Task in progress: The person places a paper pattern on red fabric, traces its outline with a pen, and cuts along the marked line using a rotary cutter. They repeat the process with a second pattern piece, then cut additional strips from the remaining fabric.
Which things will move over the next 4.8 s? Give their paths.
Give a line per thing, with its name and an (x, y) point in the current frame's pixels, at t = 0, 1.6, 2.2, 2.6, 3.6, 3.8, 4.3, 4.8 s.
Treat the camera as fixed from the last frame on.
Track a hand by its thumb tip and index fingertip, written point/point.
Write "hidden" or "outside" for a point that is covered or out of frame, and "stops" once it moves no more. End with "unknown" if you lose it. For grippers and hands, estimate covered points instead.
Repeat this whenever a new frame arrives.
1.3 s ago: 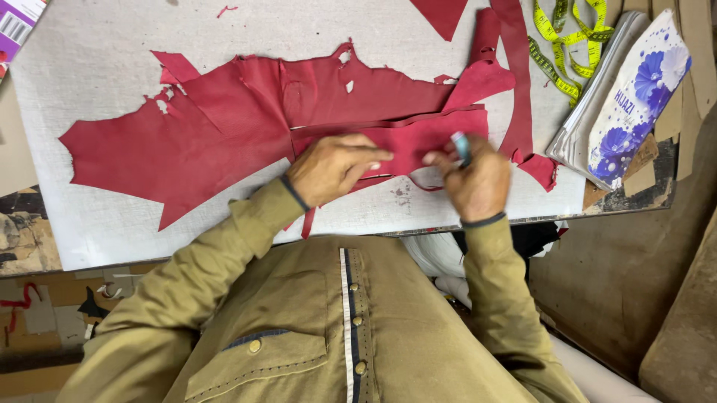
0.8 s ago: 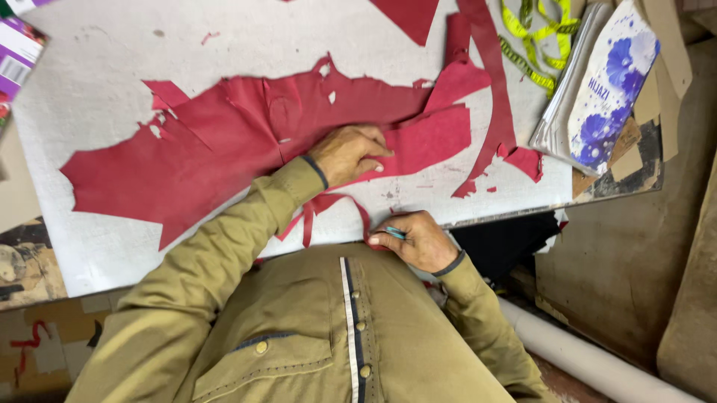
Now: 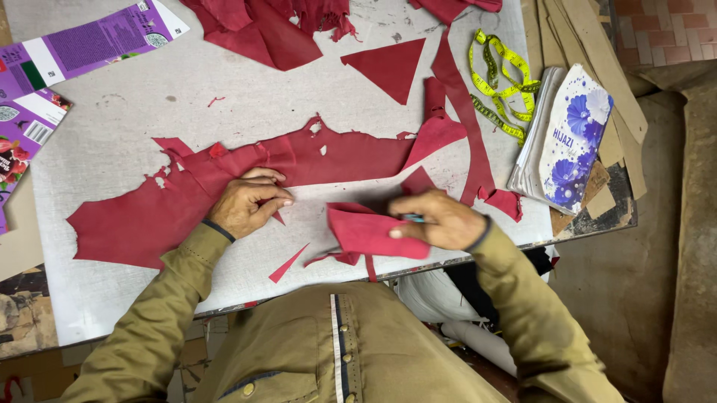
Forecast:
light blue utility knife: (413, 217) hidden outside outside (458, 68) (456, 149) (479, 135) (488, 184)
large ragged red leather hide: (218, 181) (218, 181) (218, 181) (218, 181) (218, 181) (249, 176) (264, 201) (222, 174)
wide rectangular red leather panel: (375, 232) hidden outside outside outside stops
thin curved red leather strip: (353, 259) (342, 230) (355, 239) (353, 244) (357, 226) (252, 199) (44, 211) (44, 211)
left hand: (289, 205)/(292, 197) (362, 256)/(353, 232) (357, 263)/(357, 239) (362, 262)/(355, 241) (348, 232)/(350, 224) (217, 189)/(219, 188) (238, 177)/(194, 141) (184, 164)/(173, 178)
right hand: (390, 237)/(390, 220) outside outside outside (426, 90)/(428, 78) (424, 153)/(428, 141) (452, 129)/(482, 119) (461, 167)/(469, 156)

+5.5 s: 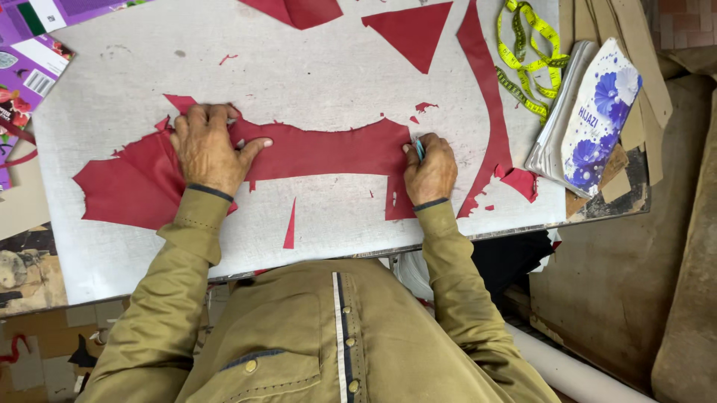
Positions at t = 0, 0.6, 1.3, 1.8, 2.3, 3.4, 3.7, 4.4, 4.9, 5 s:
light blue utility knife: (419, 150) (430, 161) (630, 172) (630, 161) (652, 64) (664, 170) (388, 188) (399, 177) stops
large ragged red leather hide: (230, 159) (245, 168) (215, 156) (215, 156) (215, 156) (230, 166) (212, 161) stops
white notebook with purple flowers: (596, 116) (596, 116) (605, 127) (597, 123) (620, 17) (588, 13) stops
brown cardboard pattern with handwriting: (605, 176) (605, 176) hidden hidden hidden (635, 160) (388, 144) (335, 153) stops
left hand: (269, 146)/(233, 116) (276, 152)/(232, 123) (406, 243)/(415, 177) (410, 236)/(418, 175) (411, 237)/(419, 176) (329, 191)/(312, 160) (323, 194)/(296, 146) (300, 176)/(295, 163) stops
right hand: (407, 145)/(420, 144) (414, 155)/(424, 139) (586, 166)/(606, 173) (601, 155)/(604, 146) (629, 46)/(626, 56) (636, 173)/(646, 180) (395, 160)/(389, 147) (388, 166)/(388, 152) (389, 169)/(388, 159) (389, 170)/(387, 159)

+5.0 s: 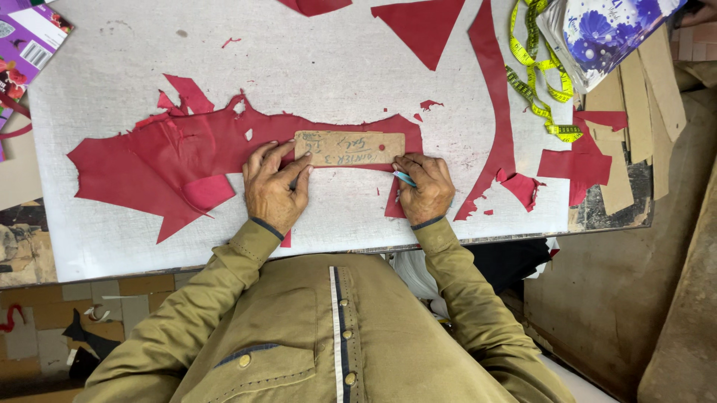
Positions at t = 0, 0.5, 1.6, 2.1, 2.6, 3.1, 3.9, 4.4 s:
light blue utility knife: (406, 179) (404, 180) (408, 170) (413, 170) (413, 170) (465, 195) stops
left hand: (308, 172)/(306, 159) (356, 210)/(342, 165) (357, 211)/(346, 167) (357, 210)/(346, 167) (356, 212)/(347, 171) (359, 205)/(351, 167) (352, 209)/(344, 172) (354, 212)/(344, 175)
right hand: (398, 169)/(398, 159) (399, 169)/(397, 157) (384, 173)/(403, 153) (381, 174)/(402, 155) (381, 176)/(403, 157) (531, 244)/(550, 243) (518, 293)/(526, 275) (529, 287)/(528, 277)

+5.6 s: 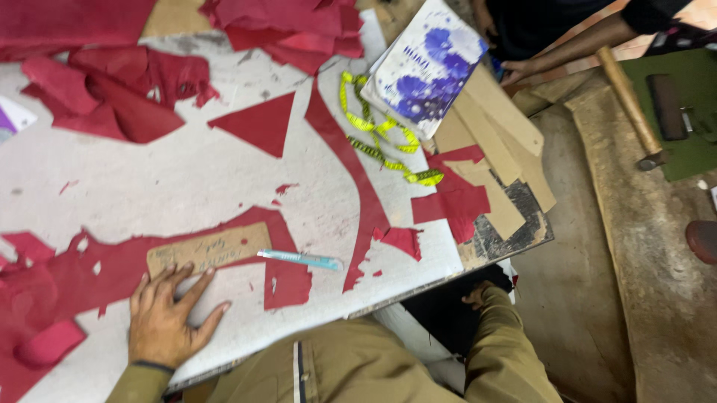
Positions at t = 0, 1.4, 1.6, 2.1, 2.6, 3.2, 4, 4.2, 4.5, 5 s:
light blue utility knife: (301, 260) (301, 260) (301, 260) (301, 260) (301, 260) (301, 260) (301, 260) (301, 260) (263, 270) (261, 266)
brown cardboard pattern with handwriting: (210, 251) (205, 262) (206, 262) (208, 266) (208, 273) (211, 265) (208, 262) (206, 268) (200, 259) (194, 260)
left hand: (227, 309)/(212, 276) (222, 319)/(208, 286) (225, 321)/(210, 289) (227, 320)/(213, 288) (225, 321)/(211, 290) (228, 321)/(213, 288) (225, 316)/(210, 284) (222, 314)/(207, 283) (218, 314)/(202, 283) (166, 298)/(153, 281)
right hand: (455, 303)/(471, 299) (403, 366)/(411, 361) (403, 363)/(410, 359) (395, 364)/(401, 359) (397, 363)/(400, 358) (393, 355)/(394, 350) (407, 368)/(405, 363) (392, 342)/(386, 334) (277, 283)/(272, 259) (257, 270)/(253, 253)

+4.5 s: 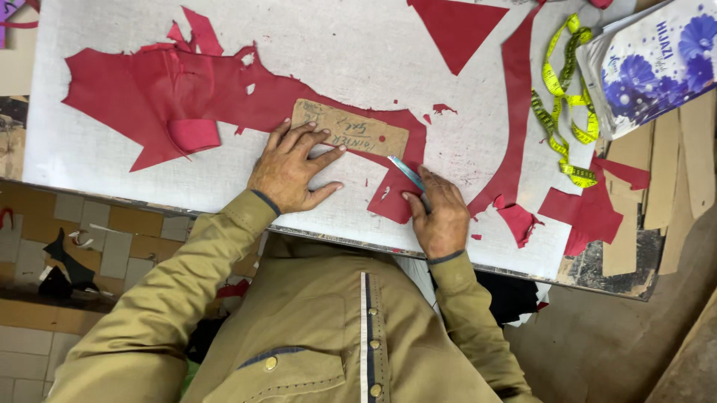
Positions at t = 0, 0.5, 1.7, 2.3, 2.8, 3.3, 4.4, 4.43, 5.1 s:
light blue utility knife: (410, 177) (410, 173) (322, 88) (316, 104) (389, 128) (385, 184) (467, 193) (452, 190) (409, 208)
left hand: (338, 190)/(338, 154) (303, 148)/(300, 126) (339, 225)/(336, 151) (341, 222)/(338, 150) (343, 229)/(341, 148) (331, 138)/(370, 131) (350, 149)/(371, 138) (354, 155)/(369, 139) (371, 152)/(389, 129)
right hand: (410, 196)/(422, 172) (395, 173)/(403, 155) (313, 123)/(282, 126) (324, 96)/(309, 89) (399, 145)/(386, 129) (404, 191)/(381, 167) (463, 201)/(460, 183) (454, 198)/(454, 181) (407, 212)/(409, 193)

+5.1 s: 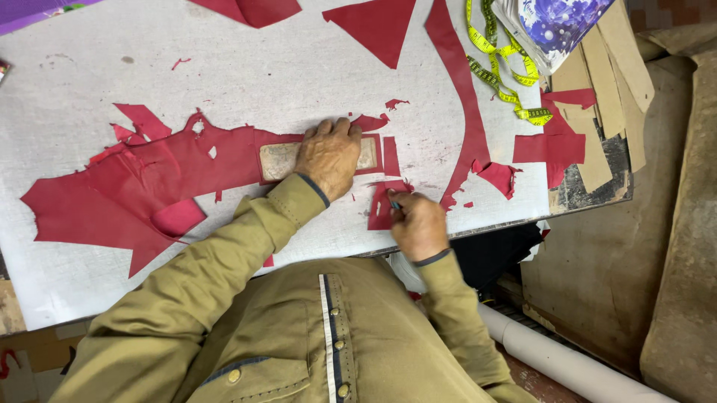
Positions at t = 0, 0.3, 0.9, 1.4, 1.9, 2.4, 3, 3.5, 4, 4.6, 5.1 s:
light blue utility knife: (394, 203) (405, 217) (585, 134) (597, 173) (634, 166) (398, 95) (429, 2) (407, 200) (373, 166) (371, 120) (415, 148)
large ragged red leather hide: (181, 168) (181, 168) (181, 168) (181, 168) (181, 168) (181, 168) (181, 168) (181, 168) (181, 168) (192, 151) (260, 150)
brown cardboard pattern with handwriting: (318, 157) (319, 180) (388, 57) (371, 187) (371, 215) (310, 125) (306, 28) stops
narrow rectangular red leather piece: (320, 160) (321, 174) (420, 58) (400, 186) (397, 216) (332, 102) (333, 30) (336, 20) stops
bunch of red leather cut pieces: (553, 147) (553, 147) (537, 156) (553, 155) (620, 140) (362, 69) outside outside outside outside hidden
triangular red leather piece: (376, 27) (376, 27) (376, 27) (376, 27) (376, 27) (376, 27) (389, 31) (384, 228) (428, 160) (442, 150) (442, 150)
squarish ragged red leather offcut: (384, 205) (384, 205) (384, 205) (384, 205) (384, 205) (384, 205) (384, 205) (384, 197) (427, 183) hidden hidden
left hand: (340, 166)/(350, 139) (339, 182)/(349, 176) (427, 62)/(439, 23) (391, 199)/(398, 181) (386, 227)/(395, 208) (304, 95)/(302, 80) outside (367, 182)/(373, 157) (154, 199)/(134, 181) (128, 197)/(71, 170) (136, 164)/(121, 176)
right hand: (395, 209)/(389, 191) (398, 209)/(397, 202) (546, 132)/(569, 118) (576, 165)/(575, 161) (586, 143)/(604, 139) (358, 119)/(359, 84) (417, 12)/(434, 7) (394, 214)/(397, 198) (343, 173)/(347, 155) (347, 135)/(355, 126) (386, 144)/(397, 141)

